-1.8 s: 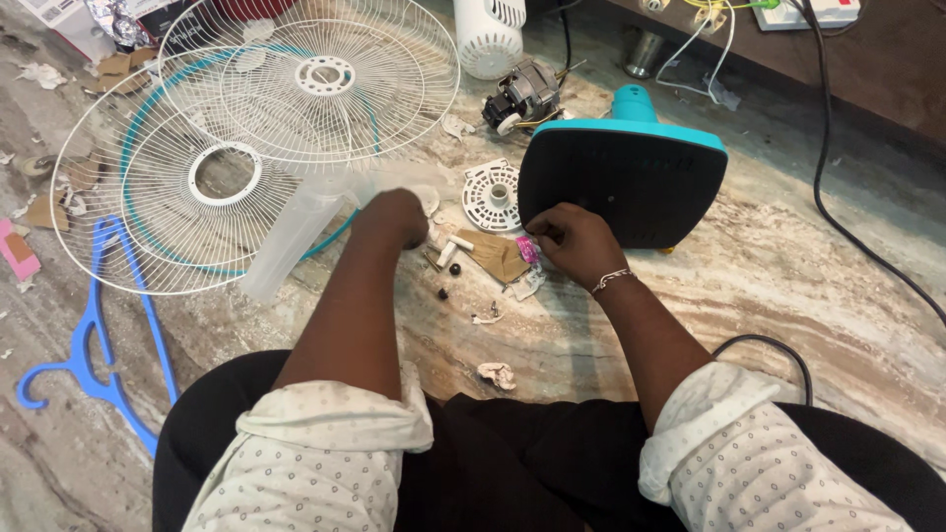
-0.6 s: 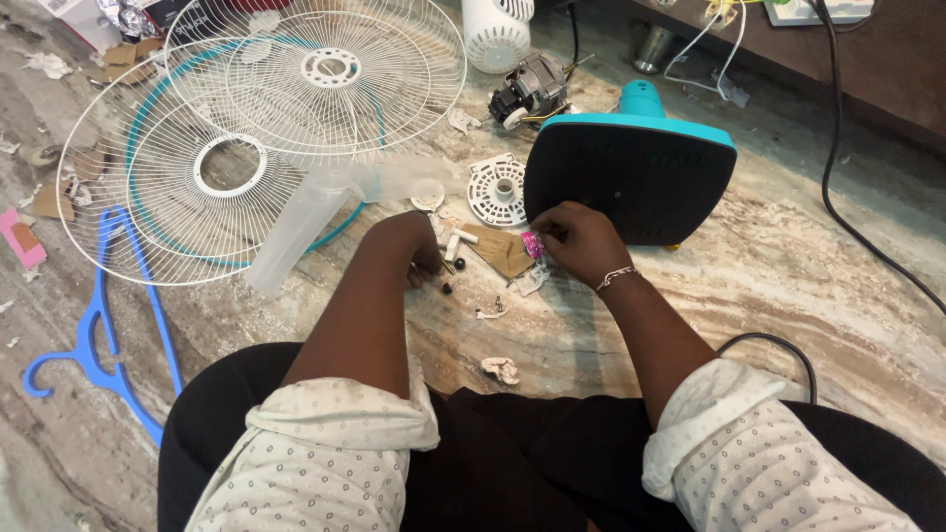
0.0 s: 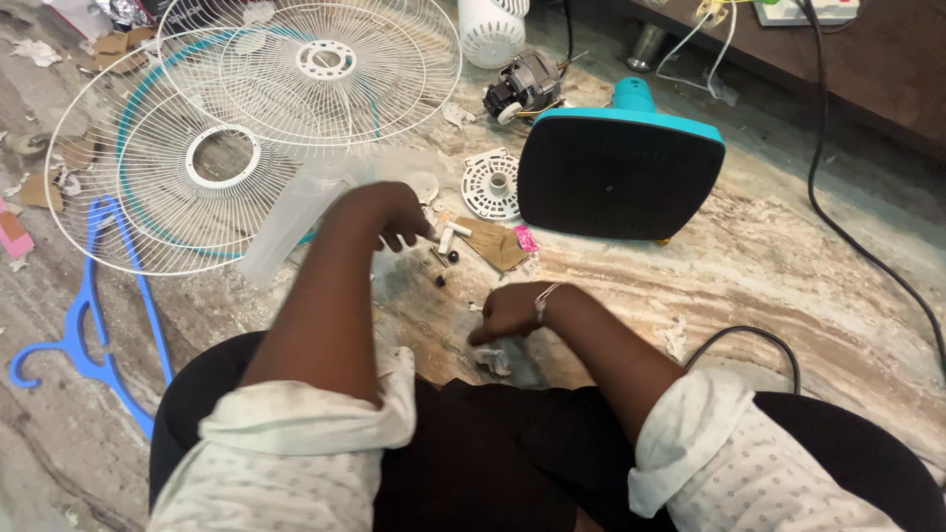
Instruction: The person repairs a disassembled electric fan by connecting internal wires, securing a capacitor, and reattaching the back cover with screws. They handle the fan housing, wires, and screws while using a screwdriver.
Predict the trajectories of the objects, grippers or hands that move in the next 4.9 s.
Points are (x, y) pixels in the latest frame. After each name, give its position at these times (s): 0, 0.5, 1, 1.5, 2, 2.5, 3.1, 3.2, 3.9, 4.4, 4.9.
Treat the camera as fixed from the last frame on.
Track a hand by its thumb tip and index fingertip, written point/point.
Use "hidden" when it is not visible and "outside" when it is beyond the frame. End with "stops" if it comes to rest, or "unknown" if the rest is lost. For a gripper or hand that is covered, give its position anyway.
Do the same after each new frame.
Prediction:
teal fan base with black bottom cover: (621, 171) (621, 171) (625, 159) (627, 165) (627, 165) (627, 165) (662, 164) (680, 167) (672, 170) stops
brown cardboard scrap: (492, 244) (492, 244) (492, 244) (502, 254) (466, 169) (483, 167) (486, 177) (486, 177) (514, 203) (477, 120) (477, 120)
crumpled white paper scrap: (492, 359) (487, 316) stops
left hand: (429, 230)/(415, 239) (395, 232)/(382, 244) (438, 208)/(436, 199) (483, 256)/(493, 237) (459, 190)/(448, 174) (475, 183)/(470, 179) (554, 205)/(556, 167) (553, 212)/(565, 181) (496, 201)/(499, 178) (450, 188)/(445, 185) (399, 250)/(397, 223)
right hand: (477, 341)/(500, 344) (490, 259)/(508, 247) (552, 209)/(548, 199) (531, 218)/(533, 191) (538, 237)/(539, 225) (532, 229)/(535, 222) (585, 176)/(589, 198) (574, 189)/(580, 204) (541, 220)/(547, 231) (529, 223)/(535, 233) (526, 231)/(533, 240)

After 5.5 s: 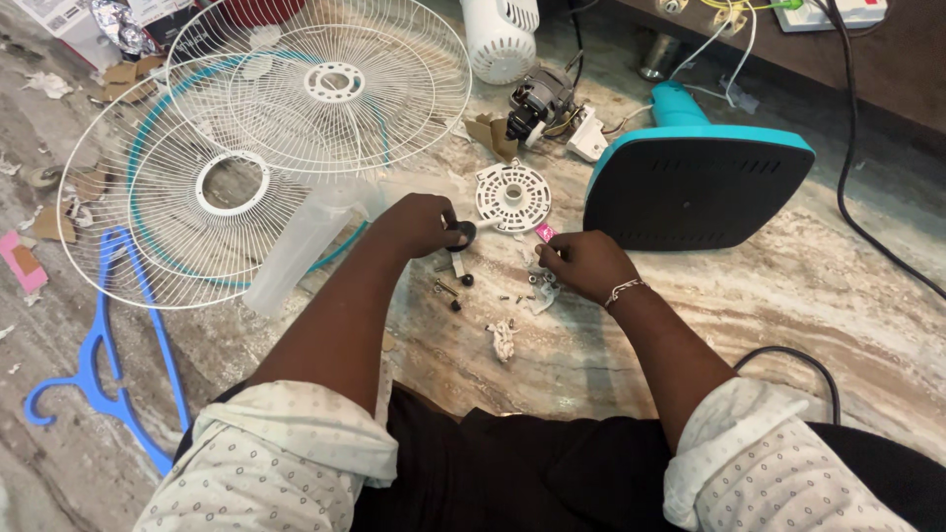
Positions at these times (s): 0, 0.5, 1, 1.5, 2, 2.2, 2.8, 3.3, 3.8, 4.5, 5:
teal fan base with black bottom cover: (696, 186) (696, 186) (696, 186) (696, 186) (696, 186) (696, 186) (696, 186) (696, 186) (696, 186) (708, 177) (704, 166)
crumpled white paper scrap: (503, 340) (503, 340) (495, 322) (550, 272) (540, 257) stops
small black rubber foot: (455, 306) (455, 306) (455, 306) (455, 301) (455, 311) (453, 299) (486, 275) (522, 249) (529, 221) hidden hidden
left hand: (461, 242)/(447, 224) (415, 269)/(400, 273) (439, 294)/(423, 295) (455, 300)/(433, 307) (451, 312)/(443, 317) (455, 302)/(442, 308) (475, 274)/(464, 276) (518, 236)/(512, 250) (518, 213)/(526, 229) (623, 197)/(603, 152) (625, 136)/(609, 117)
right hand: (542, 252)/(548, 259) (529, 268)/(541, 273) (493, 347)/(507, 321) (545, 265)/(557, 264) (569, 260)/(565, 261) (568, 268)/(561, 258) (554, 256)/(552, 248) (524, 254)/(521, 232) (538, 220)/(535, 211) (643, 175)/(633, 178) (754, 123)/(742, 127)

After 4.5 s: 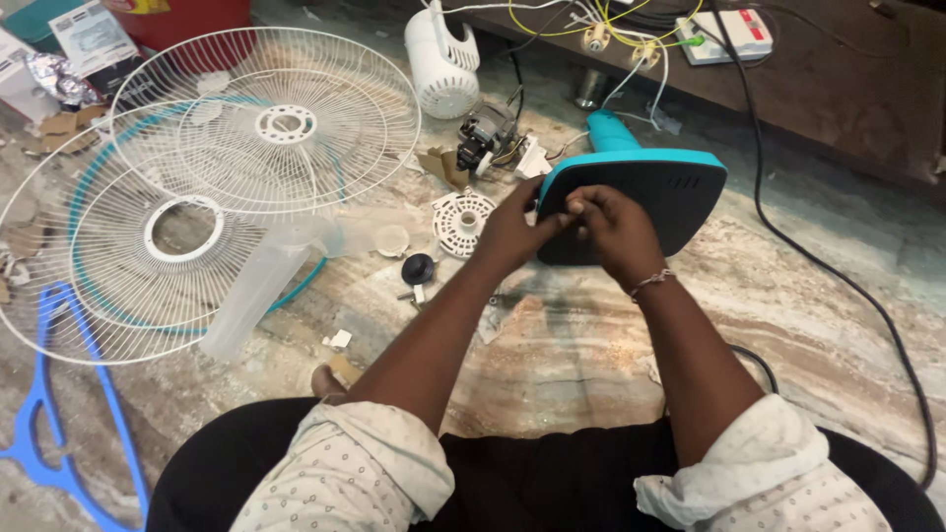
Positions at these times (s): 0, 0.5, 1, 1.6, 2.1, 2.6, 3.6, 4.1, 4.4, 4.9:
teal fan base with black bottom cover: (631, 202) (624, 194) (576, 115) (539, 122) (547, 124) (547, 128) (566, 143) (581, 166) (596, 181) (601, 213)
small black rubber foot: hidden hidden (712, 143) hidden hidden hidden hidden (552, 217) (561, 194) (561, 188)
left hand: (562, 223)/(541, 183) (556, 169)/(543, 153) (469, 95)/(478, 97) (439, 109)/(457, 115) (447, 109)/(467, 117) (449, 115)/(467, 121) (469, 130)/(481, 129) (494, 143)/(496, 136) (522, 160)/(515, 144) (543, 195)/(534, 167)
right hand: (576, 203)/(568, 206) (661, 156)/(652, 160) (733, 132)/(716, 138) (633, 328)/(644, 342) (550, 280)/(546, 288) (530, 283)/(530, 291) (526, 268)/(512, 277) (560, 216)/(552, 211) (568, 192)/(563, 185) (568, 197)/(568, 177)

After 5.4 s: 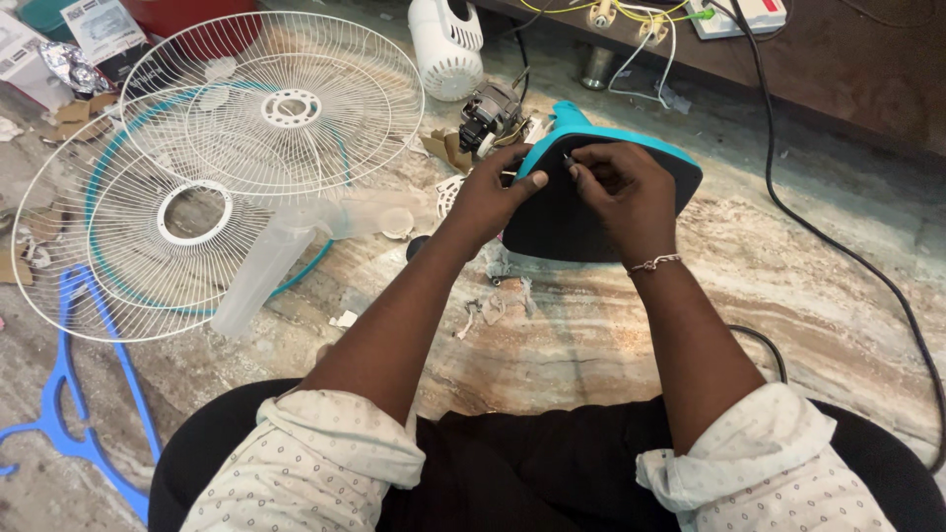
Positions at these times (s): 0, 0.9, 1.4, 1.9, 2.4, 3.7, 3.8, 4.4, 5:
teal fan base with black bottom cover: (602, 192) (598, 201) (573, 198) (566, 195) (577, 193) stops
yellow screwdriver: hidden hidden hidden hidden (677, 215) (563, 203) (563, 202) (555, 197) (547, 193)
small black rubber foot: (569, 163) (554, 165) (516, 158) (509, 148) (517, 151) (523, 161) stops
left hand: (546, 179)/(537, 149) (552, 175)/(540, 140) (523, 165)/(510, 144) (512, 155)/(503, 135) (519, 157)/(508, 138) (520, 164)/(515, 143) stops
right hand: (574, 171)/(578, 154) (562, 170)/(570, 161) (717, 142)/(713, 143) (637, 228)/(644, 218) (649, 244)/(667, 247) (563, 214)/(567, 195) (566, 214)/(568, 194) (566, 202)/(553, 212) (551, 202)/(554, 208)

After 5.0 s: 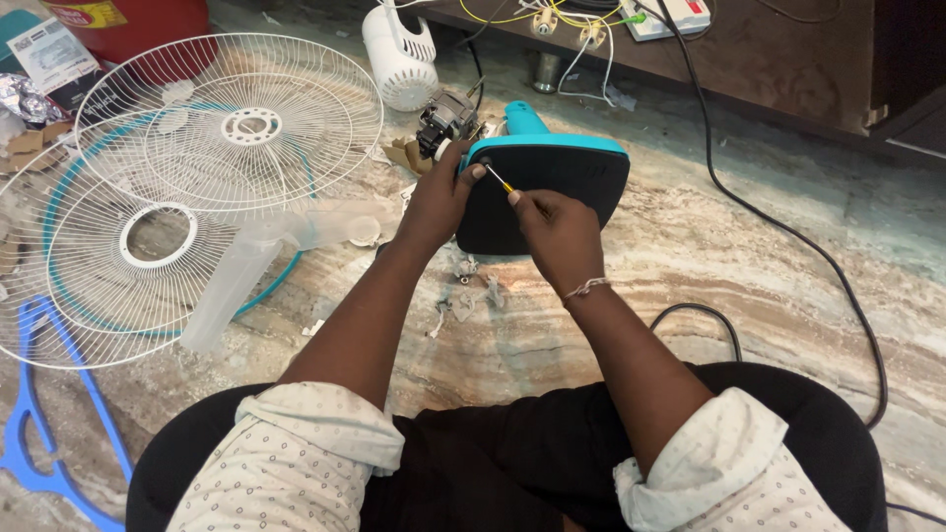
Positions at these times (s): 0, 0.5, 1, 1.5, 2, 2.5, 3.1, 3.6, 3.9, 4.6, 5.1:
right hand: (514, 196)/(518, 203) (508, 195)/(516, 192) (510, 185)/(498, 209) (509, 182)/(515, 189) (510, 191)/(521, 187) (504, 197)/(522, 184) (500, 187)/(521, 178) (514, 183)/(523, 189) (512, 191)/(526, 187) (514, 191)/(525, 199) (514, 193)/(525, 190)

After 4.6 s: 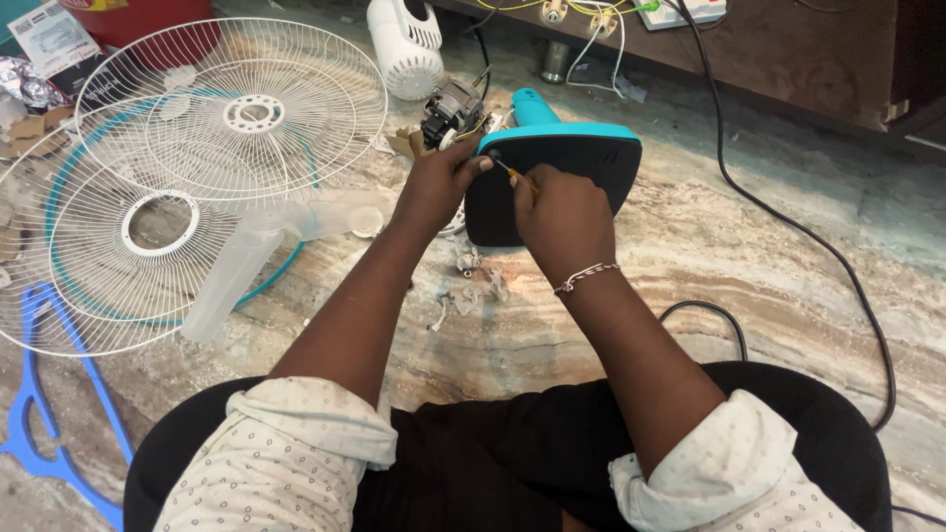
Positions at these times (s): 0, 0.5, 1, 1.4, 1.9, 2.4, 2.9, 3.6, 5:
yellow screwdriver: (517, 176) (522, 180) (518, 184) (511, 184) (519, 186) (513, 190) (507, 174) (497, 184) (496, 189)
right hand: (520, 184)/(531, 192) (519, 186)/(531, 183) (510, 196)/(534, 183) (509, 190)/(516, 206) (509, 189)/(524, 185) (518, 179)/(502, 196) (507, 181)/(513, 188) (491, 183)/(502, 183) (494, 187)/(495, 189)

